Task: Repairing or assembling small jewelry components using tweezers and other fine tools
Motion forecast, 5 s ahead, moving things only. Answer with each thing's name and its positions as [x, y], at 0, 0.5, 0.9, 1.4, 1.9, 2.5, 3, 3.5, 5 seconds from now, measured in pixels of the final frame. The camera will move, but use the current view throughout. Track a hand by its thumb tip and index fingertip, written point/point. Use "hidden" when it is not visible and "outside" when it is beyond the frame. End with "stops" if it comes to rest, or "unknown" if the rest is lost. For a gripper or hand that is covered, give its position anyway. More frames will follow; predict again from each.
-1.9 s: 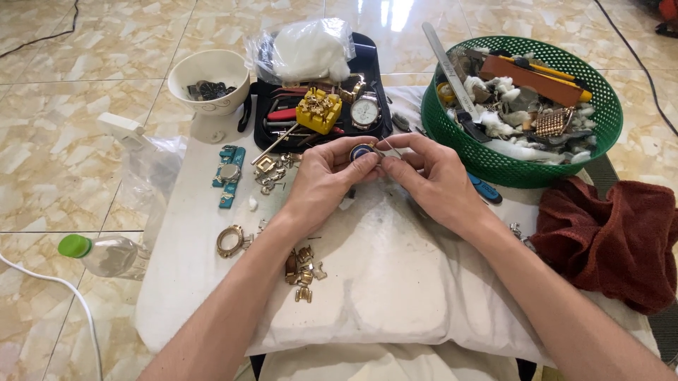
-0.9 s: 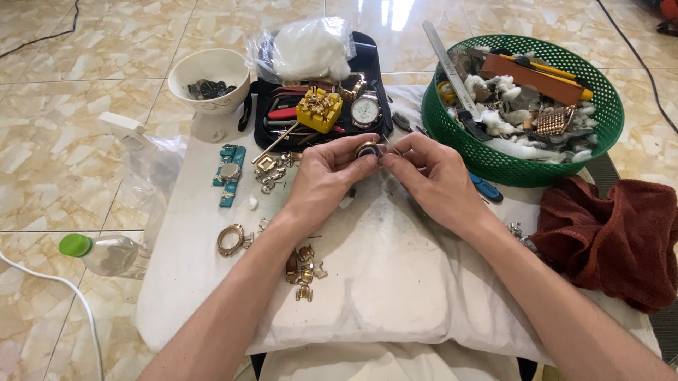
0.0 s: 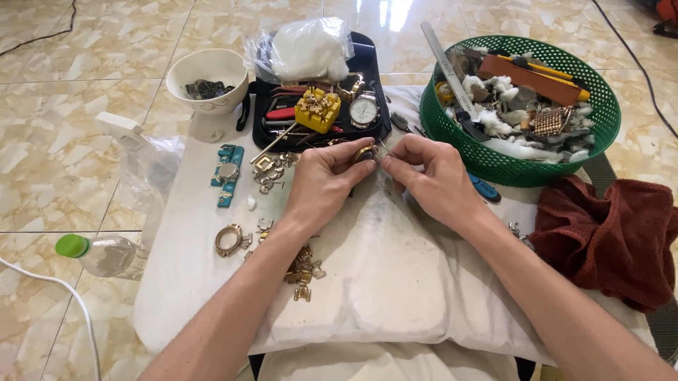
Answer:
left hand: [374, 169]/[371, 140] [374, 171]/[371, 142] [373, 171]/[372, 144] [375, 171]/[373, 142] [376, 172]/[374, 143] [377, 172]/[377, 144] [377, 167]/[374, 141] [375, 167]/[374, 139] [370, 151]/[362, 130]
right hand: [387, 160]/[384, 171] [387, 164]/[384, 173] [389, 166]/[385, 172] [388, 167]/[385, 172] [389, 168]/[385, 174] [391, 167]/[388, 173] [394, 158]/[390, 169] [396, 156]/[393, 169] [408, 153]/[401, 144]

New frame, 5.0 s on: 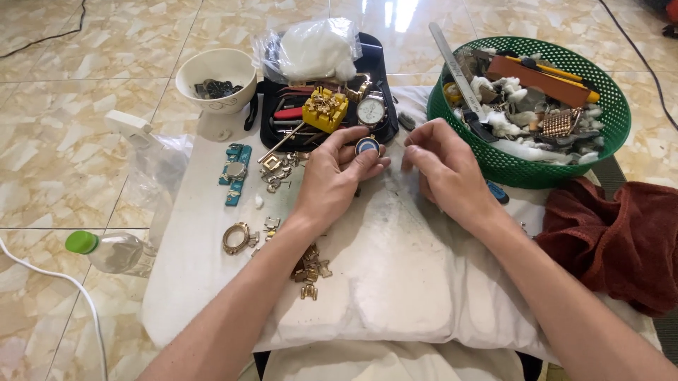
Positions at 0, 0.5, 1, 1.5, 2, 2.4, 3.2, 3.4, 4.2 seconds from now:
right hand: [414, 153]/[406, 144] [405, 153]/[396, 148] [402, 152]/[395, 147] [402, 152]/[393, 147] [404, 154]/[393, 150] [403, 150]/[397, 147] [403, 150]/[396, 145] [404, 149]/[398, 142] [404, 155]/[395, 147]

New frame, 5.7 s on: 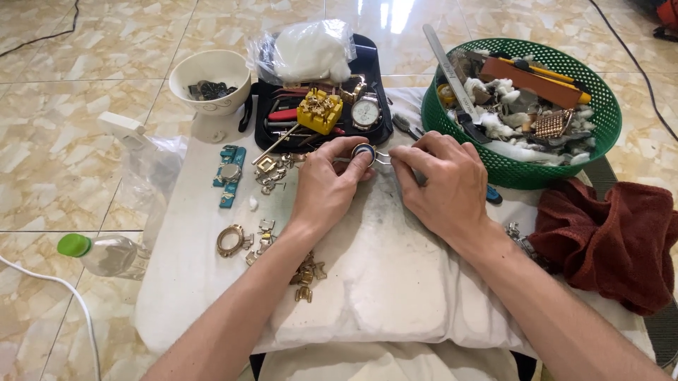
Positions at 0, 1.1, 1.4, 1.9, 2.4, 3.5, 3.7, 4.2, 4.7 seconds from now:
small round watch case with dark blue dial: [362, 153] [361, 154] [365, 155] [360, 151] [357, 151] [338, 144] [340, 146] [334, 142] [323, 140]
curved metal tweezers: [388, 160] [386, 159] [385, 162] [386, 159] [386, 158] [382, 164] [401, 169] [452, 181] [452, 181]
left hand: [368, 156]/[367, 142] [367, 159]/[369, 146] [371, 158]/[373, 145] [363, 152]/[365, 140] [361, 149]/[362, 138] [339, 141]/[344, 129] [343, 145]/[346, 132] [337, 140]/[340, 127] [325, 138]/[327, 125]
right hand: [398, 157]/[391, 152] [399, 158]/[390, 155] [397, 163]/[390, 160] [399, 156]/[392, 151] [398, 159]/[392, 152] [367, 164]/[364, 153] [365, 166]/[362, 157] [366, 166]/[364, 157] [360, 154]/[361, 150]

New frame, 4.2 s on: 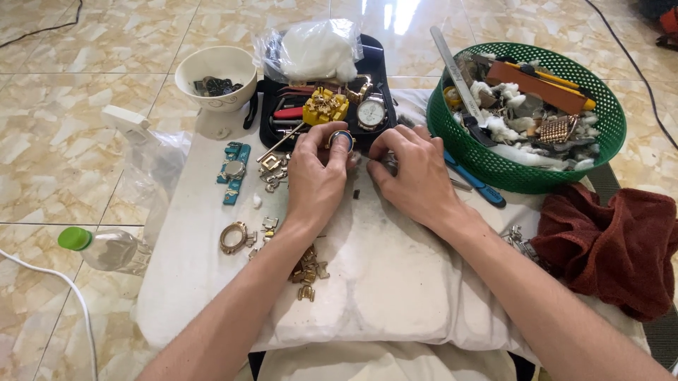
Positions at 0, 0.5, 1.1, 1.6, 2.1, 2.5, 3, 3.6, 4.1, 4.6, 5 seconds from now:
small round watch case with dark blue dial: [340, 141] [329, 138] [328, 137] [348, 144] [358, 153] [361, 153] [361, 161] [354, 167] [349, 168] [328, 165] [329, 164]
small gold watch link: hidden [346, 152] [346, 152] [375, 164] [376, 155] [378, 154] [378, 157] [374, 161] [367, 164] [347, 153] [347, 152]
left hand: [343, 138]/[346, 126] [331, 137]/[333, 124] [328, 135]/[330, 123] [349, 142]/[353, 129] [363, 153]/[365, 136] [367, 155]/[369, 137] [376, 170]/[372, 146] [373, 168]/[372, 159] [369, 170]/[367, 164] [349, 161]/[345, 156] [350, 160]/[345, 156]
right hand: [371, 166]/[369, 156] [365, 153]/[367, 150] [371, 144]/[369, 141] [378, 172]/[378, 160] [384, 159]/[383, 149] [384, 159]/[379, 147] [384, 161]/[386, 150] [384, 163]/[384, 153] [376, 152]/[370, 146] [357, 149]/[350, 142] [357, 145]/[350, 142]

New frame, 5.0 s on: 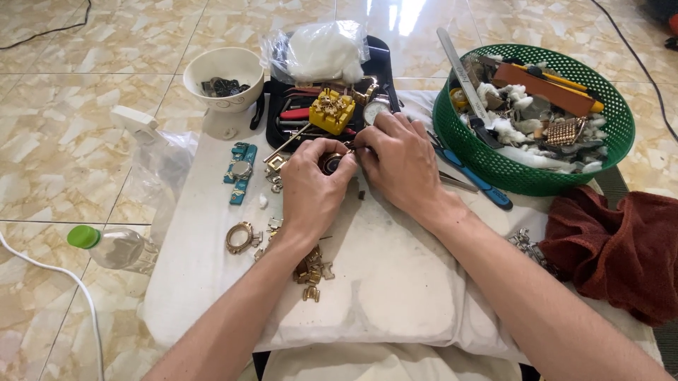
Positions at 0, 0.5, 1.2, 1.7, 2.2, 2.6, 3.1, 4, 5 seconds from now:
small round watch case with dark blue dial: [332, 163] [332, 163] [333, 163] [334, 163] [338, 162] [359, 160] stops
small gold watch link: [351, 151] [351, 152] [351, 152] [352, 153] [358, 154] [379, 155] stops
right hand: [360, 145]/[353, 141] [359, 147]/[355, 143] [359, 146]/[355, 142] [357, 141]/[355, 140] [379, 126]/[378, 123] [399, 139]/[391, 128] [393, 155]/[388, 146] [393, 156]/[387, 151] [401, 144]/[396, 130]

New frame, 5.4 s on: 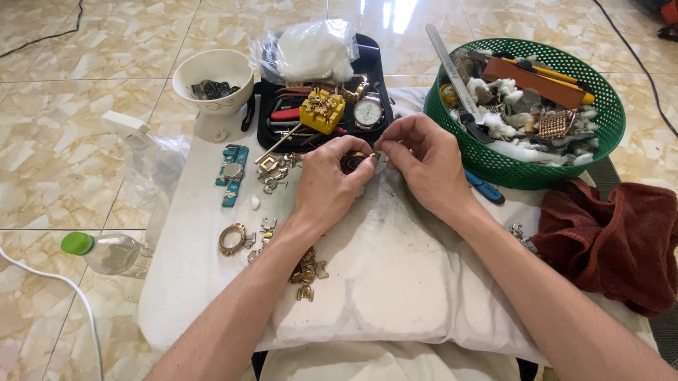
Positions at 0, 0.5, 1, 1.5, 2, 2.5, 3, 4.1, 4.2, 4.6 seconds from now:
small round watch case with dark blue dial: [354, 161] [353, 161] [353, 162] [354, 162] [354, 162] [353, 158] [358, 157] [361, 152] stops
left hand: [373, 163]/[371, 158] [374, 162]/[373, 156] [374, 163]/[371, 156] [375, 162]/[372, 157] [373, 164]/[373, 156] [372, 163]/[371, 155] [374, 167]/[372, 148] [375, 163]/[368, 140] stops
right hand: [388, 145]/[385, 133] [383, 150]/[377, 144] [382, 151]/[374, 146] [384, 151]/[375, 147] [377, 156]/[368, 149] [386, 159]/[377, 141] stops

